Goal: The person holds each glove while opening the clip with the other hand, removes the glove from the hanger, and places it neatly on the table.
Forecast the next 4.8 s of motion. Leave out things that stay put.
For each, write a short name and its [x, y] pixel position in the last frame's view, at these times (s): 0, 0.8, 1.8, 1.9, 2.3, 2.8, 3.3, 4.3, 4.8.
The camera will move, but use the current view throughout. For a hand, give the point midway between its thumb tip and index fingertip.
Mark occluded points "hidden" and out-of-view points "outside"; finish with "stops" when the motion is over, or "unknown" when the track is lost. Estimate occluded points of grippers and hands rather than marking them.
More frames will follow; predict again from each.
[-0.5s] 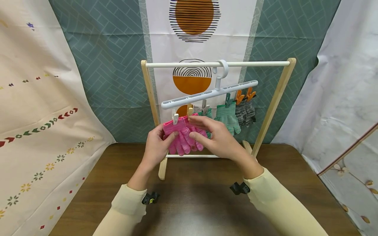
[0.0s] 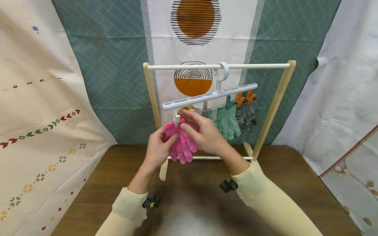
pink knit glove: [179, 142] [179, 142] [181, 144] [181, 144] [179, 146] [174, 147] [166, 148] [151, 146] [142, 146]
white clip: [177, 120] [176, 119] [175, 119] [176, 119] [176, 119] [175, 117] [174, 115] [172, 110] [172, 110]
left hand: [177, 131] [178, 131] [178, 133] [178, 133] [177, 135] [171, 137] [161, 138] [145, 139] [135, 138]
right hand: [179, 119] [173, 113] [172, 114] [172, 113] [173, 113] [172, 112] [173, 110] [183, 120] [190, 133]

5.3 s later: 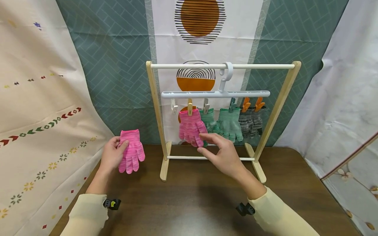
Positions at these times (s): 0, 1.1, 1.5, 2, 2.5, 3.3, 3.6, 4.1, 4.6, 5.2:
pink knit glove: [131, 151] [126, 160] [128, 161] [128, 161] [121, 163] stops
pink knit glove: [192, 127] [192, 127] [192, 127] [192, 127] [192, 127] [192, 127] [192, 127] [192, 127] [195, 133] [193, 141]
left hand: [125, 140] [120, 151] [122, 152] [122, 149] [129, 139] [154, 134] [167, 132] [183, 126] [190, 125] [190, 129]
right hand: [197, 142] [208, 154] [209, 155] [211, 151] [212, 144] [207, 132] [204, 127] [199, 121] [194, 116] [190, 110]

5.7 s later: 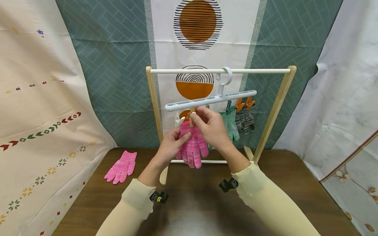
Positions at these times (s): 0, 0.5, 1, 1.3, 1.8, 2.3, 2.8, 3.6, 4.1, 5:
pink knit glove: [193, 144] [192, 144] [191, 145] [189, 147] [183, 151] [177, 153] [173, 153] [166, 152] [154, 153] [148, 159]
left hand: [190, 133] [188, 132] [186, 133] [185, 136] [179, 141] [173, 143] [169, 144] [161, 144] [150, 144] [145, 149]
right hand: [189, 112] [188, 113] [187, 113] [187, 113] [187, 112] [188, 111] [189, 111] [196, 125] [201, 134] [211, 150]

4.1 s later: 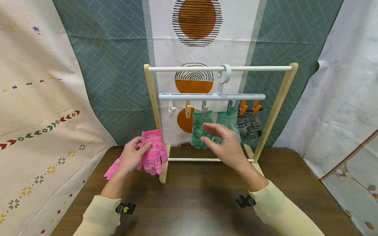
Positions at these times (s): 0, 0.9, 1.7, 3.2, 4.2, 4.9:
pink knit glove: [153, 151] [147, 157] [150, 162] [147, 165] stops
left hand: [149, 142] [145, 148] [146, 153] [146, 148] [182, 139] [200, 129]
right hand: [201, 132] [211, 148] [216, 153] [221, 140] [219, 126] [212, 114]

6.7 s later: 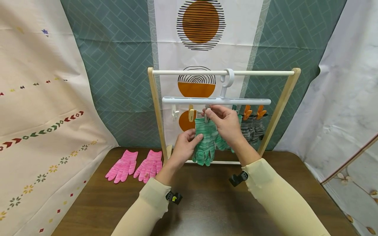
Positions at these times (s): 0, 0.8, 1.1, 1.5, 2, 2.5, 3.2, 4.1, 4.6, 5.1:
green knit glove: [206, 141] [199, 147] [196, 150] [192, 152] [185, 156] [178, 158] [164, 160] [143, 169] [127, 182] [113, 196]
left hand: [201, 133] [196, 140] [192, 142] [188, 145] [181, 149] [174, 151] [160, 153] [139, 161] [122, 176] [109, 184]
right hand: [204, 109] [205, 109] [205, 109] [204, 110] [204, 110] [204, 109] [210, 116] [224, 142] [230, 150] [234, 154]

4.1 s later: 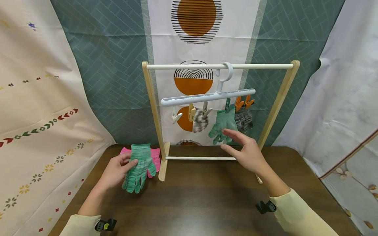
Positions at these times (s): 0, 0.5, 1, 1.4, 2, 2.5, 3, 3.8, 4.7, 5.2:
green knit glove: [139, 167] [124, 181] [110, 195] [108, 197] stops
left hand: [136, 159] [119, 174] [106, 183] [103, 187] [100, 183] [116, 166] [140, 156] [176, 145] [203, 130] [216, 123]
right hand: [222, 138] [228, 147] [233, 150] [234, 151] [239, 153] [243, 149] [245, 146] [244, 139] [241, 130] [238, 124]

